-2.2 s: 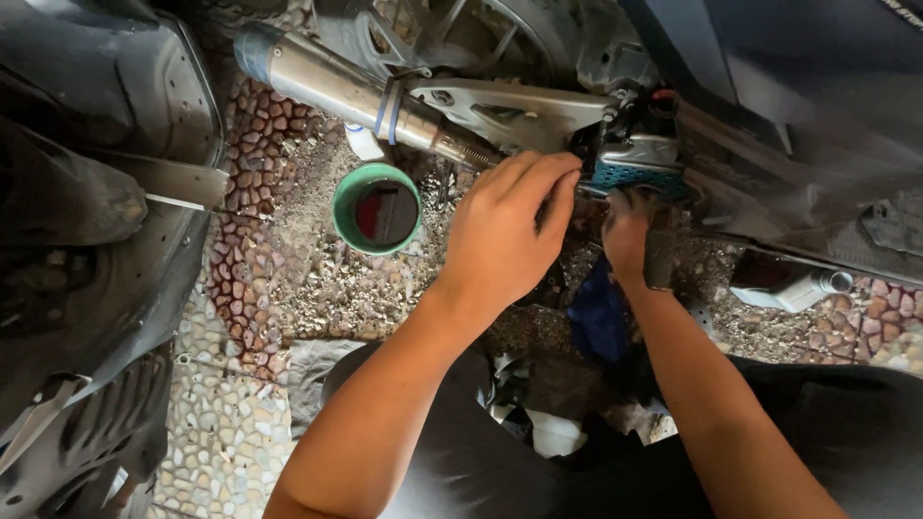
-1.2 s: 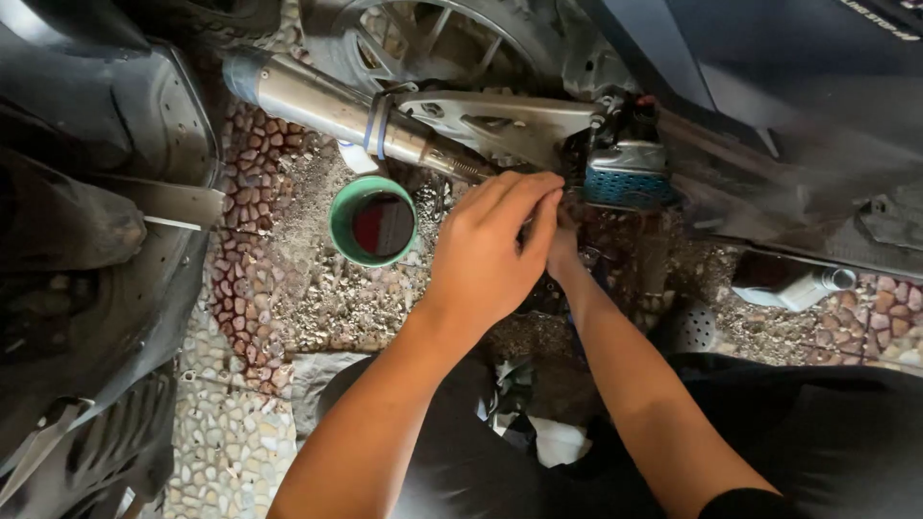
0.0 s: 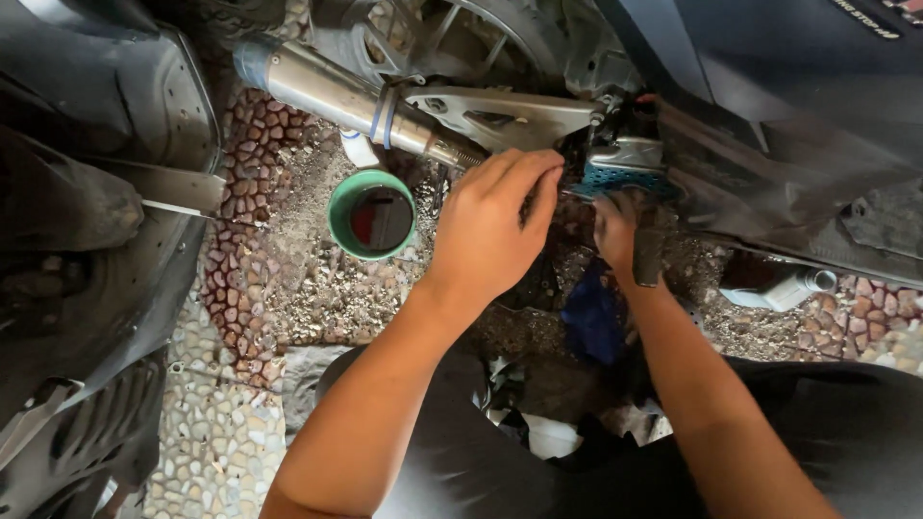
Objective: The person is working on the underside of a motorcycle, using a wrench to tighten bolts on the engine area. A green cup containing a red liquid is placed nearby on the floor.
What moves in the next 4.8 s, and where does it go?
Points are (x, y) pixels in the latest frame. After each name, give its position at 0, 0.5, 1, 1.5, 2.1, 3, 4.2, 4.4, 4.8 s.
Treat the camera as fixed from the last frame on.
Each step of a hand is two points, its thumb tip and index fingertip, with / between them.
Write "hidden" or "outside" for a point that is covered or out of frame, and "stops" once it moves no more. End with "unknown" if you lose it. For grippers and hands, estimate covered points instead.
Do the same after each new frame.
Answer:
silver metal wrench: (588, 199) (586, 193) (585, 192) (597, 201) (611, 211) (616, 215) (610, 200) (595, 194) (595, 203)
left hand: (551, 175)/(554, 159) (551, 175)/(550, 161) (549, 187)/(549, 177) (546, 195)/(551, 195) (575, 195)/(578, 195) (587, 195)/(578, 197) (568, 197)/(565, 195) (535, 188)/(536, 187) (525, 227)/(513, 204)
right hand: (604, 207)/(598, 196) (603, 203)/(597, 191) (602, 204)/(599, 193) (627, 227)/(636, 201) (648, 227)/(655, 211) (652, 224)/(644, 221) (624, 211)/(632, 211) (618, 207)/(625, 206) (608, 203)/(607, 185)

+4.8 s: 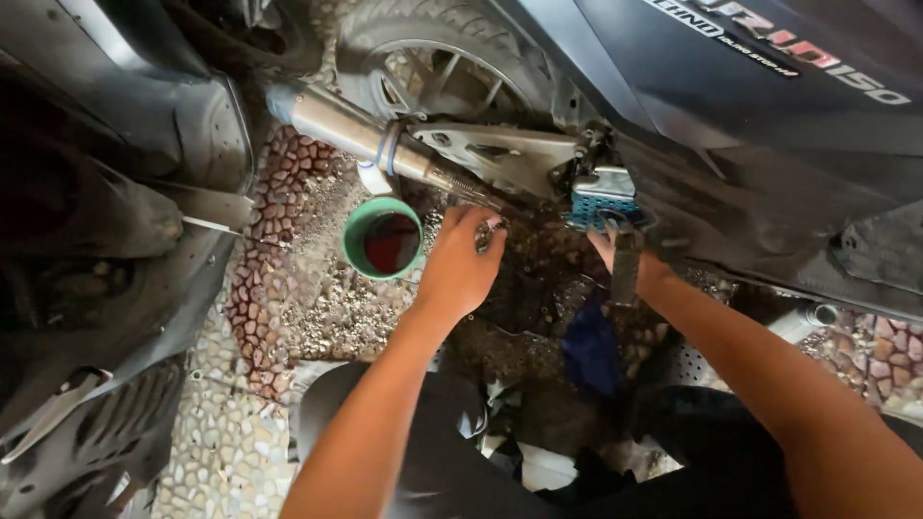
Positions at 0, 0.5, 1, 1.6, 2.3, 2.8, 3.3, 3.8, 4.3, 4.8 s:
silver metal wrench: (591, 226) (591, 215) (599, 214) (573, 234) (585, 228) (585, 221) (591, 215) (577, 230) (545, 239) (574, 235)
left hand: (503, 233)/(495, 214) (481, 195)/(481, 174) (491, 207)/(488, 168) (496, 206)/(491, 173) (494, 208)/(489, 180) (492, 208)/(490, 180) (494, 208)/(490, 184) (495, 207)/(488, 183) (498, 209)/(492, 181) (481, 186)/(478, 196)
right hand: (603, 227)/(602, 210) (604, 233)/(593, 212) (604, 234)/(603, 220) (568, 240)/(571, 243) (593, 241)/(587, 232) (597, 233)/(594, 221) (592, 226)/(595, 208) (580, 229)/(581, 232) (540, 244)/(529, 245) (587, 247)/(585, 238)

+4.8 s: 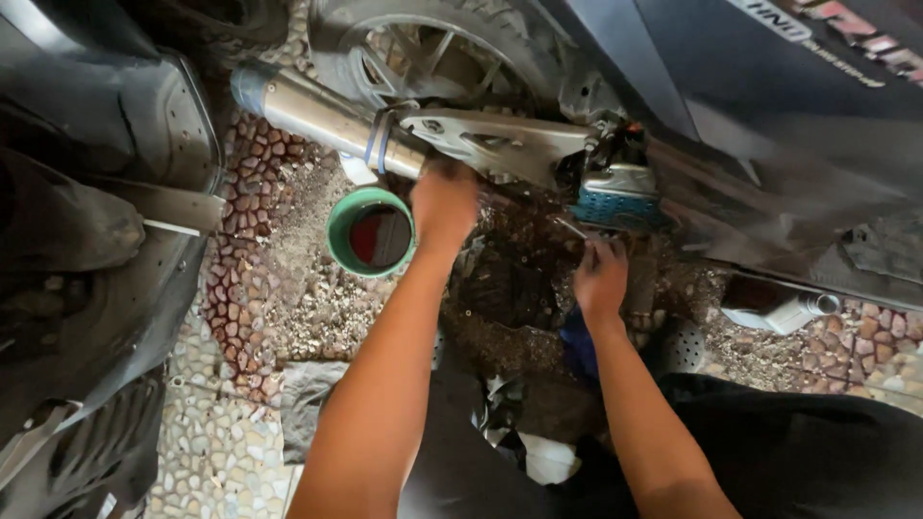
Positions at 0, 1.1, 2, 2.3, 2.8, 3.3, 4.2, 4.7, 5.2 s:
silver metal wrench: (575, 231) (584, 230) (590, 218) (589, 240) (565, 238) (587, 228) (603, 245) (573, 245) (630, 228)
left hand: (477, 181)/(473, 189) (429, 170)/(427, 166) (436, 171)/(435, 170) (436, 175)/(435, 172) (434, 173)/(430, 169) (431, 172)/(430, 171) (582, 219)/(598, 162) (600, 201)/(608, 161) (596, 201)/(604, 158)
right hand: (589, 244)/(588, 234) (602, 244)/(599, 234) (608, 239)/(606, 221) (593, 242)/(600, 243) (564, 253)/(570, 232) (593, 249)/(599, 236) (589, 244)/(589, 239) (581, 255)/(585, 249) (636, 231)/(642, 236)

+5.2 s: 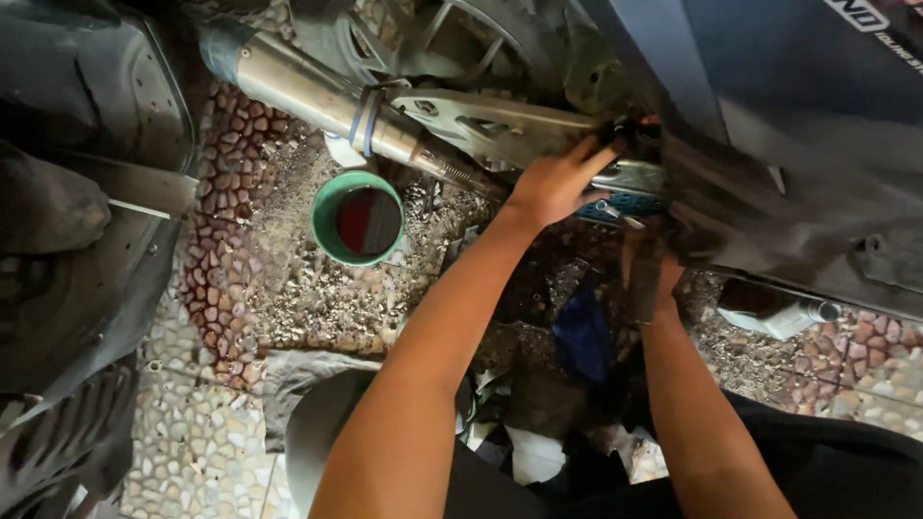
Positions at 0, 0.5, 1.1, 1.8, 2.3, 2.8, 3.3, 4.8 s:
silver metal wrench: (632, 223) (618, 224) (600, 224) (595, 223) (600, 201) (598, 178) (596, 192) (548, 211)
left hand: (600, 197)/(612, 153) (574, 232)/(569, 224) (589, 226)/(589, 222) (589, 222)/(592, 223) (540, 209)/(538, 214) (502, 215)/(492, 194) (461, 162)/(452, 125) (581, 191)/(612, 133)
right hand: (638, 227)/(643, 233) (629, 244)/(638, 230) (608, 238)/(612, 227) (623, 236)/(618, 221) (671, 217)/(653, 203) (631, 195)/(617, 201) (637, 191)/(622, 185) (522, 244)/(540, 217)

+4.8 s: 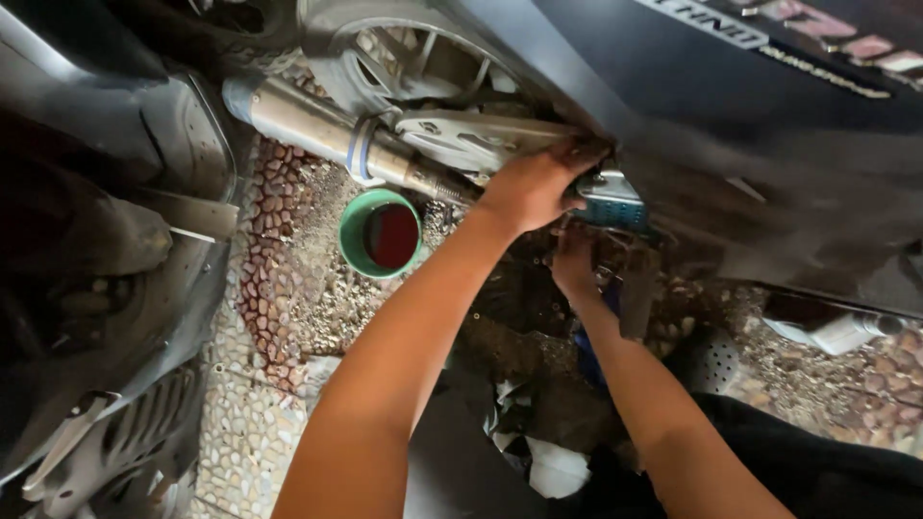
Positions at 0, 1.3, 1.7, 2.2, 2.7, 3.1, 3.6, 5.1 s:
silver metal wrench: (567, 221) (600, 232) (600, 228) (600, 228) (600, 232) (565, 237) (562, 249) (606, 239)
left hand: (580, 206)/(607, 146) (525, 227)/(500, 195) (526, 225)/(505, 199) (528, 224)/(501, 206) (530, 222)/(510, 197) (526, 225)/(500, 202) stops
right hand: (541, 255)/(558, 228) (620, 239)/(628, 235) (620, 235)/(624, 239) (618, 240)/(621, 233) (611, 250)/(610, 242) (561, 246)/(550, 253) (549, 258)/(541, 277) (620, 252)/(619, 240)

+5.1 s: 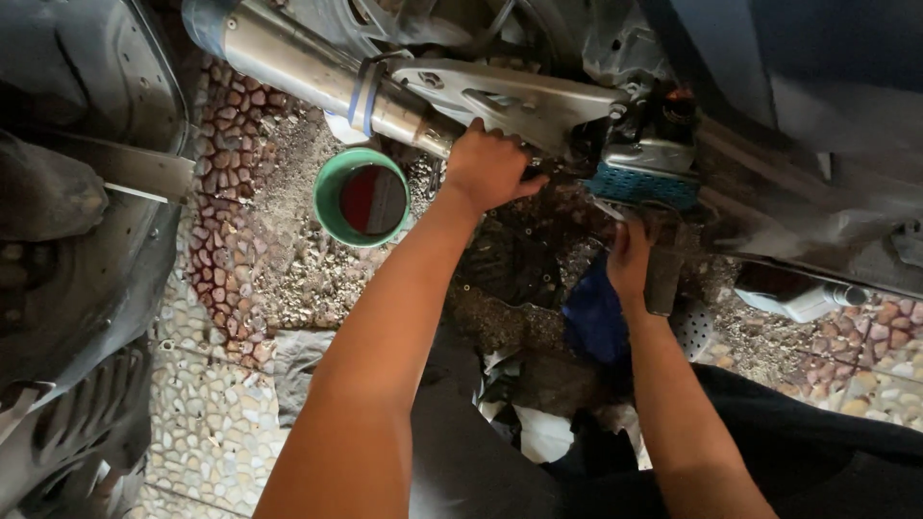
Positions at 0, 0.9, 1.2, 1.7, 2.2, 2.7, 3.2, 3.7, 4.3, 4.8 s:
silver metal wrench: (609, 211) (598, 191) (599, 192) (601, 193) (591, 205) (553, 206) (576, 210) (600, 193) stops
right hand: (622, 225)/(623, 213) (616, 229)/(611, 192) (616, 227)/(610, 193) (625, 210)/(623, 201) (601, 216)/(602, 217) (545, 214)/(527, 213) (597, 227)/(594, 221) (621, 207)/(619, 199) (626, 211)/(628, 199) (631, 218)/(624, 204)

